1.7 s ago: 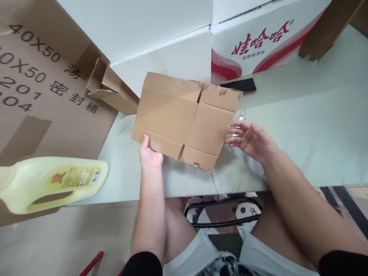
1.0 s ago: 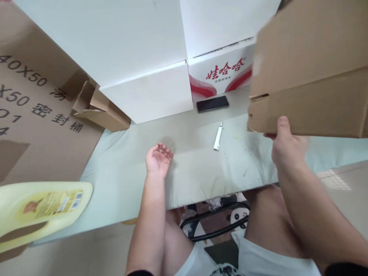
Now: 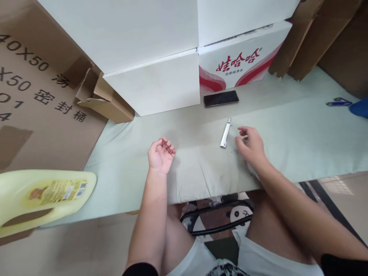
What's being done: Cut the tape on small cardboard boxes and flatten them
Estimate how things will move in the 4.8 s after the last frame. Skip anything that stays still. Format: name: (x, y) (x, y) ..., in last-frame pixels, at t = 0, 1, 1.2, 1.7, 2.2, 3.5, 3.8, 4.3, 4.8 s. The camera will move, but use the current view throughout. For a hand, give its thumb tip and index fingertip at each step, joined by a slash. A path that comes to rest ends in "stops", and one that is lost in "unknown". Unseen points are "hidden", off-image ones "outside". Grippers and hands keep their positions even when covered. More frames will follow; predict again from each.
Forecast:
small brown cardboard box: (106, 100) (106, 100) (106, 100) (110, 102) (149, 136) (182, 147) (177, 153) (189, 146) (182, 140)
left hand: (162, 140)/(163, 142) (169, 147)/(171, 148) (131, 126)/(132, 125) (110, 124)/(107, 119) (98, 172)/(105, 173) (117, 154)/(128, 174) (128, 153)/(133, 175) (149, 140)/(151, 140) (160, 146)/(152, 141)
right hand: (236, 138)/(235, 129) (221, 146)/(221, 141) (221, 146)/(220, 142) (221, 146)/(220, 142) (222, 146)/(220, 142) (248, 137)/(238, 122) (223, 143)/(218, 141) (223, 161)/(223, 164) (209, 153)/(204, 141)

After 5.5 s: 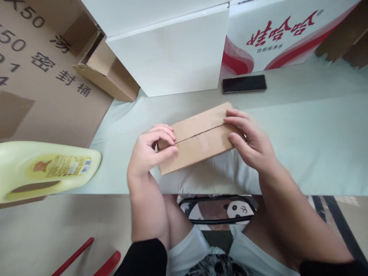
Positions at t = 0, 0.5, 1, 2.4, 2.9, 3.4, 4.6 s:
small brown cardboard box: (198, 138) (202, 136) (196, 107) (206, 128) (219, 132) (222, 134) (217, 134)
silver utility knife: (245, 123) (245, 123) (245, 123) (239, 123) (309, 106) hidden (245, 150)
left hand: (178, 147)/(174, 146) (192, 166)/(193, 132) (171, 120)/(183, 124) (198, 136)/(202, 123) (213, 145)/(217, 129) (222, 148)/(223, 129) (222, 147)/(216, 130)
right hand: (229, 136)/(222, 121) (229, 134)/(219, 124) (231, 139)/(227, 111) (243, 132)/(242, 120) (330, 122)/(301, 94) unknown

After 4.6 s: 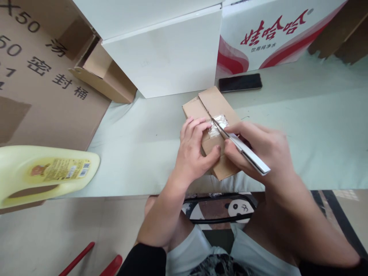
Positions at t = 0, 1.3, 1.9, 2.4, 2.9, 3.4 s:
small brown cardboard box: (214, 132) (217, 131) (184, 124) (189, 122) (202, 118) (200, 113)
silver utility knife: (241, 147) (325, 126) (237, 124) (237, 130) stops
left hand: (219, 145)/(213, 128) (206, 144)/(212, 130) (154, 127)/(147, 130) (153, 134)/(151, 129) (176, 129)/(173, 127) (165, 138)/(166, 135)
right hand: (229, 143)/(225, 142) (334, 105)/(287, 108) (240, 133)/(230, 117) (239, 128)/(227, 122) (224, 135)/(223, 123) (224, 126)/(239, 116)

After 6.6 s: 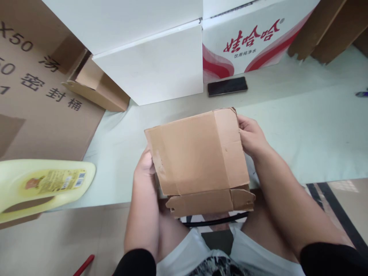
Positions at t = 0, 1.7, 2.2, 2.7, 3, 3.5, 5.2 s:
small brown cardboard box: (200, 161) outside outside outside outside hidden hidden
small brown cardboard box: (98, 86) (98, 86) (98, 86) (98, 86) (98, 86) (93, 87) (164, 153)
left hand: (160, 142)/(163, 142) (179, 133)/(177, 135) (172, 129)/(175, 133) (162, 131)/(166, 134) (137, 135)/(142, 139) (104, 143)/(111, 146) (136, 118)/(129, 113)
right hand: (220, 128)/(220, 125) outside unknown

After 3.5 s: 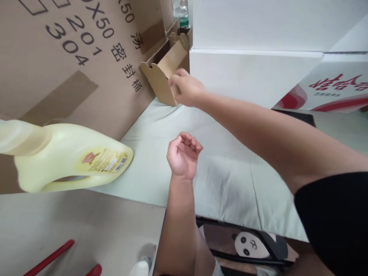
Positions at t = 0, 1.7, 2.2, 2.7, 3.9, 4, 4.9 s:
small brown cardboard box: (166, 73) (249, 169) (248, 165) (251, 146) (249, 146) (252, 145) (244, 156)
left hand: (182, 135)/(189, 141) (257, 126)/(231, 115) (247, 144)/(221, 113) (229, 137)/(208, 121) (233, 147)/(214, 120) unknown
right hand: (180, 95)/(170, 88) (321, 263)/(301, 269) (334, 241)/(313, 246) (310, 185)/(314, 190) (286, 179)/(285, 175) (282, 179)/(281, 172) (286, 192)/(282, 181)

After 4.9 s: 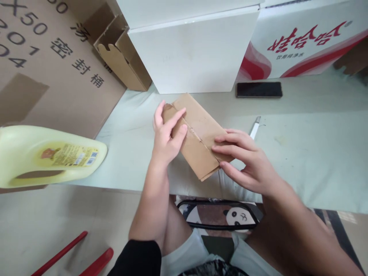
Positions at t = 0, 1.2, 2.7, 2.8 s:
small brown cardboard box: (197, 136) (213, 122) (219, 126) (218, 126)
silver utility knife: (254, 130) hidden (249, 128) (247, 128)
left hand: (184, 125)/(183, 111) (183, 120)/(195, 121) (214, 141)/(219, 127) (214, 140)/(219, 127)
right hand: (220, 163)/(212, 153) (240, 143)/(243, 115) (246, 141)/(242, 135) (250, 141)/(243, 135)

